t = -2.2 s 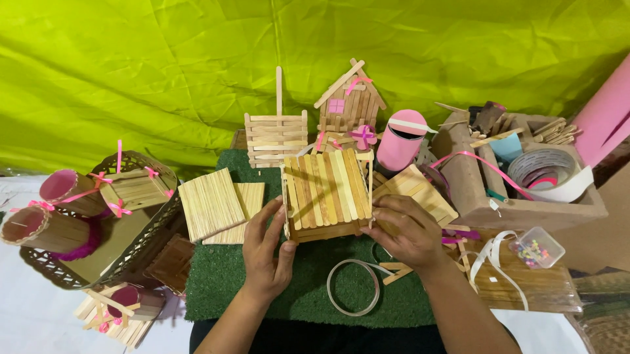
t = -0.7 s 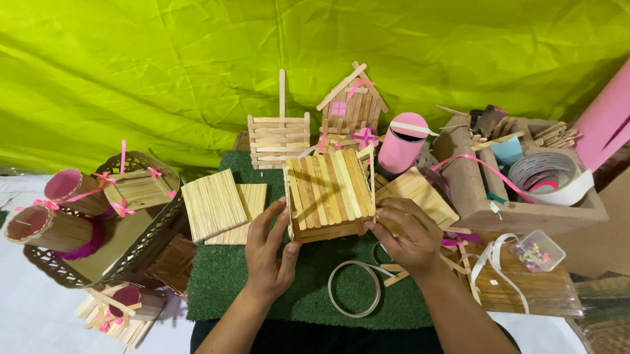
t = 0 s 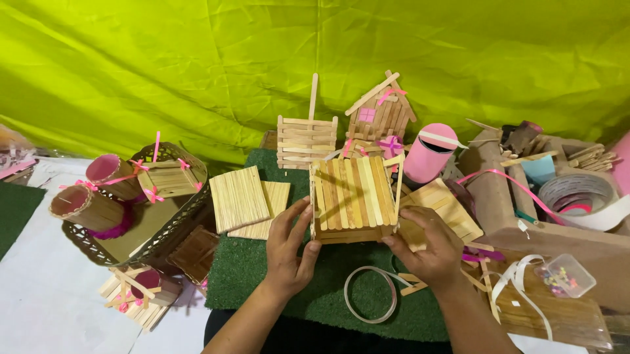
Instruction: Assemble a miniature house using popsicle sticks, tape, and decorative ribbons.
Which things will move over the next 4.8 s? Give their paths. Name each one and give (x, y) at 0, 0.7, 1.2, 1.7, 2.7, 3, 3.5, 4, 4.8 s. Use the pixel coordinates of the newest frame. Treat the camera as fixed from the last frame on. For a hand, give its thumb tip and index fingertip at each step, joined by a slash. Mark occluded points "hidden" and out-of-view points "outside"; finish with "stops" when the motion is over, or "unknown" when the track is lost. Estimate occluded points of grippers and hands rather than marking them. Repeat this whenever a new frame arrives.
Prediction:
right hand: (386, 235)/(403, 215) (388, 236)/(401, 216) (402, 225)/(401, 209) (414, 210)/(413, 199) (414, 159)/(416, 149) (406, 169)/(422, 139) (405, 164)/(409, 157) (406, 151)/(404, 138) (350, 168)/(350, 160)

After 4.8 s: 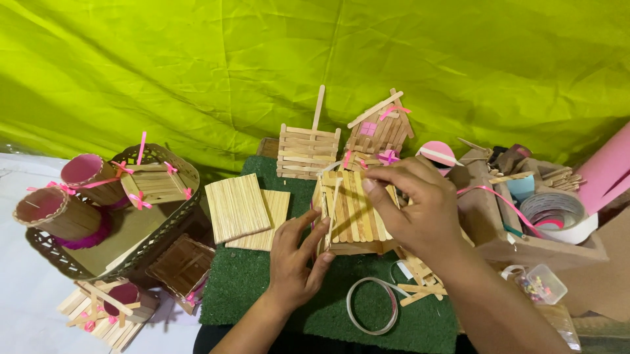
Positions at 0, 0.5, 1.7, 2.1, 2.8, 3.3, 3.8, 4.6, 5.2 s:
popsicle stick house frame with triangular roof supports: (358, 211) (351, 224) (355, 217) (353, 214) (353, 213) stops
left hand: (329, 253)/(327, 221) (326, 256)/(324, 226) (321, 259)/(318, 225) (320, 257)/(316, 223) (319, 251)/(315, 221) (317, 251)/(314, 220) (315, 248)/(301, 215) (318, 251)/(307, 210) (311, 251)/(307, 210)
right hand: (368, 183)/(366, 175) (331, 176)/(344, 191) (384, 258)/(397, 226) (377, 250)/(380, 246) (372, 251)/(377, 238) (370, 249)/(377, 242) (371, 247)/(377, 233) stops

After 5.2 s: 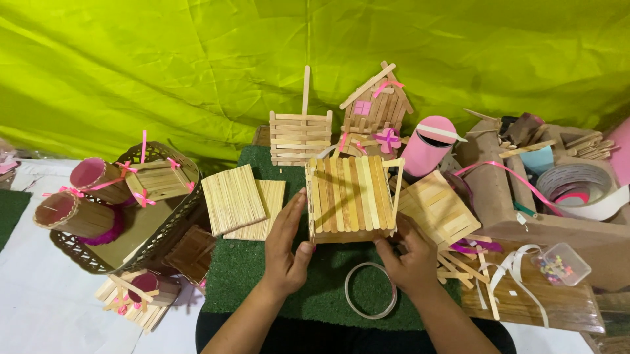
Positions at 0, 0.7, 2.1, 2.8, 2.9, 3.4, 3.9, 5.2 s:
left hand: (307, 244)/(303, 200) (302, 184)/(306, 152) (314, 179)/(315, 143) (310, 179)/(311, 144) (311, 185)/(307, 143) (309, 184)/(306, 143) (307, 182)/(305, 140) (303, 180)/(301, 141)
right hand: (378, 238)/(383, 215) (378, 235)/(395, 199) (379, 229)/(385, 200) (456, 228)/(437, 229) (463, 220)/(442, 226) (428, 187)/(424, 190) (400, 188)/(401, 184) (401, 227)/(401, 196)

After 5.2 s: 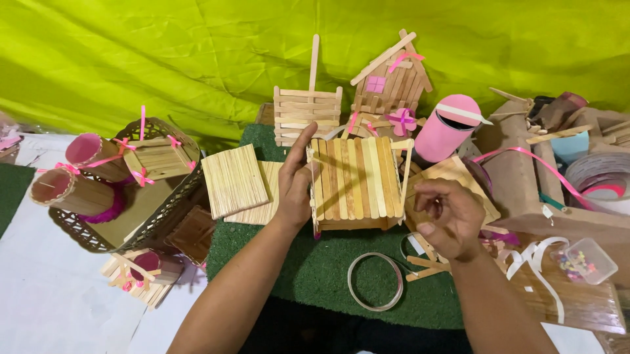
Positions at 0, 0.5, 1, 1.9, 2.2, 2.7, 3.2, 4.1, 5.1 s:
right hand: (416, 222)/(418, 188) (417, 224)/(411, 199) (418, 215)/(413, 191) (413, 200)/(409, 200) (417, 201)/(411, 198) (419, 200)/(412, 197) (419, 196)/(411, 194) (574, 147)/(563, 155) (421, 241)/(417, 238)

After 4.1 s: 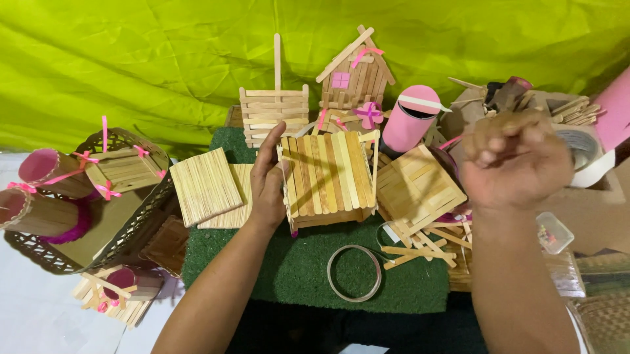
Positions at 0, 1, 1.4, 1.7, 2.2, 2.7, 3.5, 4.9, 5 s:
left hand: (283, 161)/(281, 128) (280, 167)/(275, 128) (280, 164)/(276, 129) (278, 163)/(277, 129) (275, 163)/(279, 130) (274, 163)/(278, 131) (309, 241)/(289, 210) (299, 234)/(285, 210) (302, 237)/(286, 210)
right hand: (524, 129)/(514, 137) (396, 232)/(392, 229) (383, 263)/(380, 257) (374, 268)/(372, 268) (374, 265)/(372, 267) (379, 253)/(377, 243) (361, 226)/(368, 231) (360, 225)/(373, 240) (360, 224)/(372, 240)

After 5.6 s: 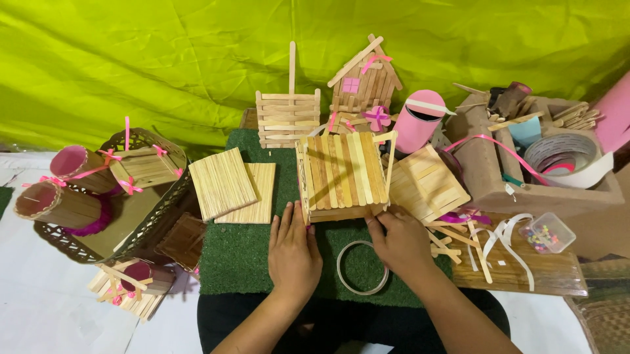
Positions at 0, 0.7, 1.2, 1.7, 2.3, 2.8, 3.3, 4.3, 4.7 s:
wide roll of white tape: (564, 159) (564, 159) (564, 159) (558, 156) (596, 200) (397, 286) (382, 306) (343, 265) (337, 261)
left hand: (309, 228)/(297, 204) (315, 228)/(295, 201) (312, 242)/(287, 201) (309, 241)/(286, 202) (308, 261)/(289, 231) (368, 298)/(365, 285) (346, 292)/(345, 290) (294, 213)/(299, 209) (296, 208)/(301, 203)
right hand: (369, 219)/(380, 232) (367, 223)/(388, 235) (590, 172)/(604, 151) (563, 154)/outside (550, 214)/outside (362, 300)/(385, 281) (354, 350)/(374, 299) (319, 288)/(338, 301) (312, 284)/(328, 294)

